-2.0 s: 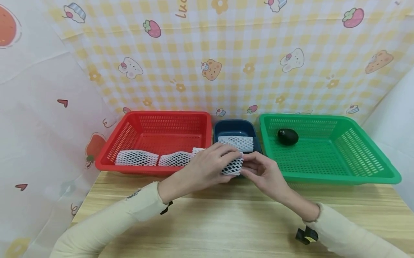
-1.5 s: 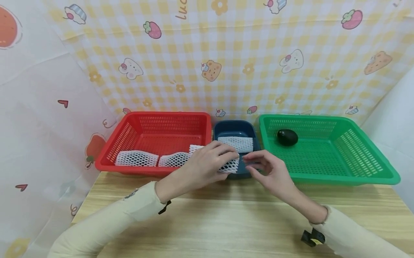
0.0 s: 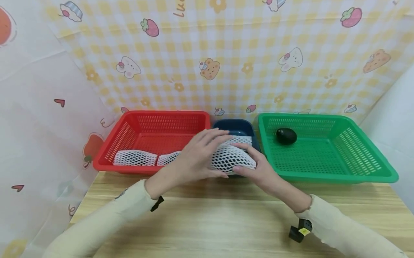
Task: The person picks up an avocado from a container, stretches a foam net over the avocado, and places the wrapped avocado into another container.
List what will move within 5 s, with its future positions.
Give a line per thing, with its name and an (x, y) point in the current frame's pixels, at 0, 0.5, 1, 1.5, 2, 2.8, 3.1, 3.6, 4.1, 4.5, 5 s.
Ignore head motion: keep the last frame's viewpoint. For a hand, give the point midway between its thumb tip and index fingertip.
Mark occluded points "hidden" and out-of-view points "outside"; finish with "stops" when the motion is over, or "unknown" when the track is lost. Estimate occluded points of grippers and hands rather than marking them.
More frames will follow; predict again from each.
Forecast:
avocado wrapped in white foam net: (228, 159) (227, 156) (226, 158) (225, 160) (223, 164) (216, 163) (225, 167) (229, 165) (228, 164) (223, 166) (210, 165)
left hand: (228, 159) (218, 154) (219, 158) (219, 160) (220, 162) (212, 164) (220, 168) (227, 167) (225, 167) (220, 169) (208, 166)
right hand: (230, 156) (230, 155) (229, 157) (228, 162) (226, 165) (242, 166) (231, 168) (228, 163) (226, 162) (225, 165) (231, 169)

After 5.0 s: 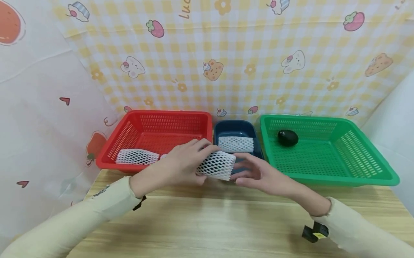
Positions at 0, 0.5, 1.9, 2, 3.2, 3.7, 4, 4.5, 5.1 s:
avocado wrapped in white foam net: (213, 165) (191, 150) (178, 135) (181, 135) (184, 144) stops
left hand: (211, 166) (190, 153) (177, 136) (180, 136) (204, 142) (232, 176) stops
right hand: (233, 169) (263, 168) (275, 177) (275, 177) (275, 177) (277, 178) (277, 178) (277, 178) (291, 155)

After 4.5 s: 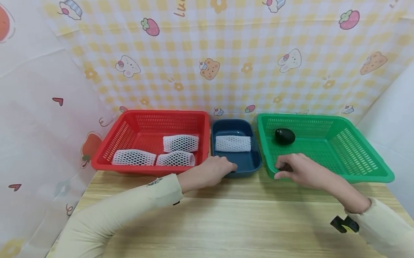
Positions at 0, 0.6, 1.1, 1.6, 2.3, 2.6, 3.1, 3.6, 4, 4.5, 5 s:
dark green avocado: (285, 136) (285, 136) (285, 136) (284, 135) (285, 139) (285, 133) (287, 129) (277, 141) (262, 158) (247, 198) (248, 201)
right hand: (275, 177) (288, 154) (290, 136) (284, 134) (282, 141) (282, 136) (281, 132) (271, 144) (256, 161) (245, 199) (246, 207)

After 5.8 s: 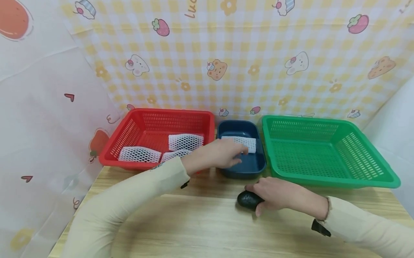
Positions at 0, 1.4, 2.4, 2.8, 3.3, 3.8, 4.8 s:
white foam net sleeve: (239, 143) (239, 143) (242, 146) (242, 144) (243, 143) (241, 143) (217, 161)
left hand: (243, 161) (253, 140) (244, 142) (244, 139) (244, 140) (243, 142) (219, 160)

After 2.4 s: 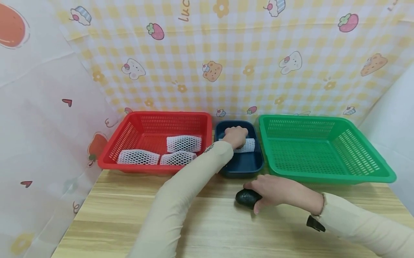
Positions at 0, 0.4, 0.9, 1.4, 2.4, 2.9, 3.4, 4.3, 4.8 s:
white foam net sleeve: (239, 145) (238, 144) (239, 143) (237, 143) (213, 161) (213, 161) (220, 158) (231, 155) (228, 151)
left hand: (241, 142) (241, 139) (241, 139) (240, 141) (216, 159) (215, 161) (221, 157) (209, 163) (205, 153)
right hand: (248, 206) (248, 205) (248, 205) (247, 205) (247, 199) (249, 190) (243, 162) (251, 154) (249, 158)

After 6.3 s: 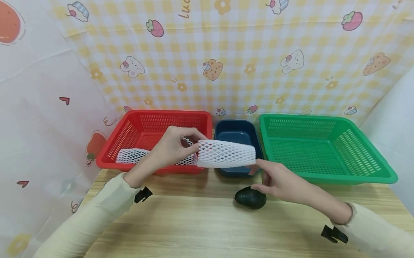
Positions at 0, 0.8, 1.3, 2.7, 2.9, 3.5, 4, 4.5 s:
dark green avocado: (250, 198) (249, 197) (248, 197) (267, 166) (267, 165) (265, 158) (268, 154) (258, 153)
right hand: (248, 181) (246, 200) (246, 199) (267, 168) (266, 166) (264, 161) (269, 158) (256, 156)

